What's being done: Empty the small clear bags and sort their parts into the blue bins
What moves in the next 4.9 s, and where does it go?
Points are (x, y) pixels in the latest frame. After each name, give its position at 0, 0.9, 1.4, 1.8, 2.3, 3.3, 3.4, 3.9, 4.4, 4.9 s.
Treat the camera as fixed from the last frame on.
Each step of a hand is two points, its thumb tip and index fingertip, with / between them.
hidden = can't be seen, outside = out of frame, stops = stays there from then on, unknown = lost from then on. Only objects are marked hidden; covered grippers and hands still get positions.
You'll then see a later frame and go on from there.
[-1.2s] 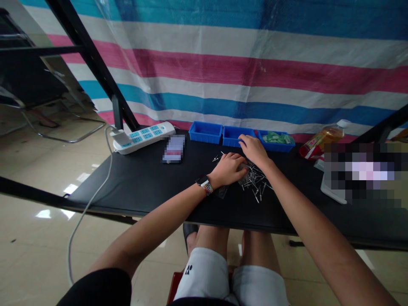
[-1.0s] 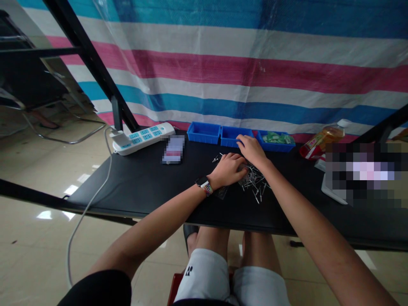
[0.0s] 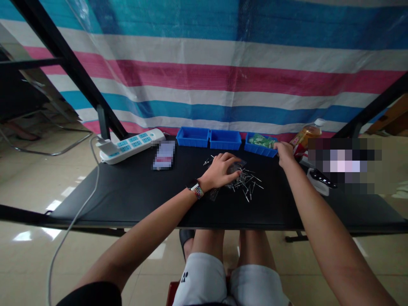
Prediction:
blue plastic bin: hidden hidden (263, 159) (261, 155) (267, 148) (258, 141) stops
heap of small green bags: hidden hidden (261, 160) (248, 167) (255, 171) stops
pile of white pins and clear bags: (241, 179) (241, 179) (234, 174) (227, 177) (225, 180) (223, 181) (223, 182) (223, 181) (222, 181) (222, 177)
left hand: (241, 173)/(242, 162) (241, 183)/(240, 178) (238, 170)/(236, 170) (233, 157)/(229, 162) (234, 159)/(230, 163) (238, 163)/(233, 167) (238, 164)/(234, 167) (240, 165)/(234, 168) (244, 169)/(239, 166) (223, 147)/(230, 150)

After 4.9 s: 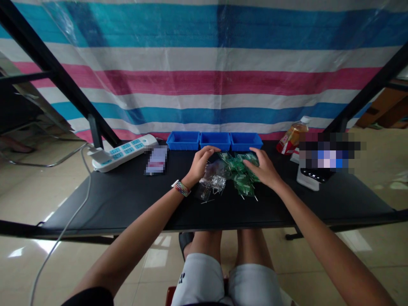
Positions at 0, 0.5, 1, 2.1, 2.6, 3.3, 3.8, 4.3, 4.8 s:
heap of small green bags: (241, 172) (233, 176) (231, 179) (223, 170) (221, 168) (221, 164) (216, 165) stops
pile of white pins and clear bags: (214, 178) (212, 181) (209, 178) (212, 176) (209, 182) (206, 184) (202, 184) (208, 183) (208, 182)
left hand: (213, 149)/(220, 152) (215, 206)/(219, 172) (229, 195)/(224, 163) (209, 174)/(211, 159) (210, 174)/(209, 161) (206, 165)/(211, 159) (196, 182)/(204, 157) (204, 189)/(202, 177) (201, 169)/(196, 171)
right hand: (246, 159)/(250, 148) (229, 171)/(226, 160) (220, 168)/(214, 158) (214, 166)/(211, 160) (220, 162)/(216, 148) (211, 178)/(208, 170) (214, 183)/(207, 166) (229, 178)/(230, 157) (221, 178)/(218, 160)

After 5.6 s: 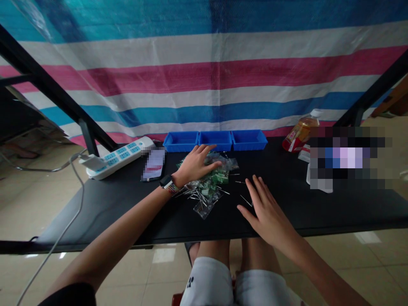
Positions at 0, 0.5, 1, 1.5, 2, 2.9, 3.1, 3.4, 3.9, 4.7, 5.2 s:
heap of small green bags: (212, 174) (210, 175) (212, 179) (218, 180) stops
pile of white pins and clear bags: (203, 192) (207, 190) (208, 192) (212, 193) (210, 196) stops
left hand: (221, 164)/(217, 146) (205, 197)/(213, 170) (213, 202)/(217, 175) (221, 203)/(223, 174) (214, 172)/(216, 154) (201, 151)/(205, 145) (204, 150)/(206, 142) (205, 148)/(205, 146) (205, 148)/(206, 146) (204, 149)/(207, 146) (206, 154)/(212, 144)
right hand: (240, 204)/(245, 178) (230, 168)/(228, 155) (222, 168)/(218, 156) (225, 170)/(221, 161) (228, 171)/(223, 158) (241, 146)/(236, 140) (241, 146)/(235, 144) (240, 147)/(234, 146) (240, 147)/(234, 146) (243, 147)/(235, 142) (222, 166)/(217, 164)

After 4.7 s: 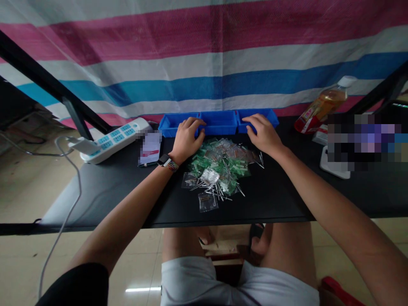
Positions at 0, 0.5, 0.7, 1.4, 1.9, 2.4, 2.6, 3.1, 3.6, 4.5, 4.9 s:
small clear bag of parts: hidden (216, 148) (218, 147) (222, 140) (221, 140) (222, 138) (224, 137) (214, 131) (178, 121) (186, 123) (190, 124)
small clear bag of parts: hidden hidden hidden hidden hidden hidden hidden hidden (232, 149) (236, 145) (230, 140)
left hand: (203, 130)/(207, 126) (206, 136)/(213, 124) (206, 136)/(213, 126) (222, 142)/(217, 142) (215, 131)/(215, 147) (223, 139)/(214, 137) (225, 141)/(219, 138) (211, 128)/(205, 132) (174, 113)/(173, 113) (198, 129)/(197, 124) (227, 144)/(222, 140)
right hand: (248, 127)/(240, 122) (224, 150)/(219, 147) (226, 145)/(222, 147) (224, 141)/(227, 137) (229, 137)/(225, 139) (227, 140)/(221, 131) (225, 142)/(225, 136) (230, 138)/(227, 136) (234, 139)/(230, 139) (236, 140)/(235, 135) (232, 137)/(234, 131)

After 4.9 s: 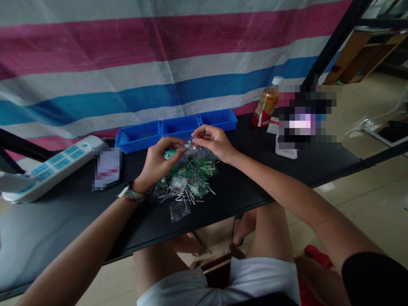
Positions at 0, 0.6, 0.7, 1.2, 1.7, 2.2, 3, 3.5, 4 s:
small clear bag of parts: (190, 144) (191, 138) (189, 140) (183, 143) (186, 144) (139, 133) hidden hidden hidden
small clear bag of parts: hidden hidden hidden hidden hidden (192, 150) (186, 142) (186, 146) (185, 147)
left hand: (187, 150)/(184, 147) (179, 140)/(179, 156) (176, 138)/(181, 157) (184, 145)/(184, 149) (187, 148)/(184, 146) (137, 122)/(131, 125) (185, 147)/(184, 148) (186, 148)/(182, 158) (179, 140)/(181, 157)
right hand: (191, 142)/(194, 136) (191, 140)/(197, 139) (191, 141)/(195, 140) (193, 147)/(186, 146) (192, 142)/(192, 128) (194, 151)/(193, 147) (189, 142)/(190, 142) (190, 145)/(193, 142) (193, 148)/(192, 149)

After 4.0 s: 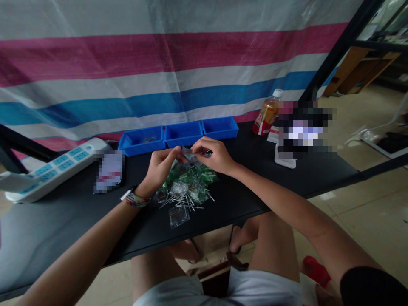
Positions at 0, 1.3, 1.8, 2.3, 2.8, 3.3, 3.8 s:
small clear bag of parts: (187, 155) (148, 145) (148, 140) (148, 140) hidden hidden hidden
small clear bag of parts: hidden (195, 157) (187, 148) (187, 154) (167, 137) (159, 138) (150, 140)
small clear bag of parts: hidden hidden hidden hidden (196, 159) (192, 160) (193, 151)
left hand: (182, 147)/(183, 163) (161, 139)/(157, 141) (190, 155)/(186, 159) (183, 148)/(183, 163) (163, 140)/(160, 138) (161, 141)/(163, 141) (192, 159)/(190, 155)
right hand: (195, 154)/(194, 156) (197, 153)/(194, 154) (192, 152)/(190, 147) (194, 151)/(191, 154) (198, 161)/(191, 159) (194, 157)/(192, 160) (196, 142)/(197, 142)

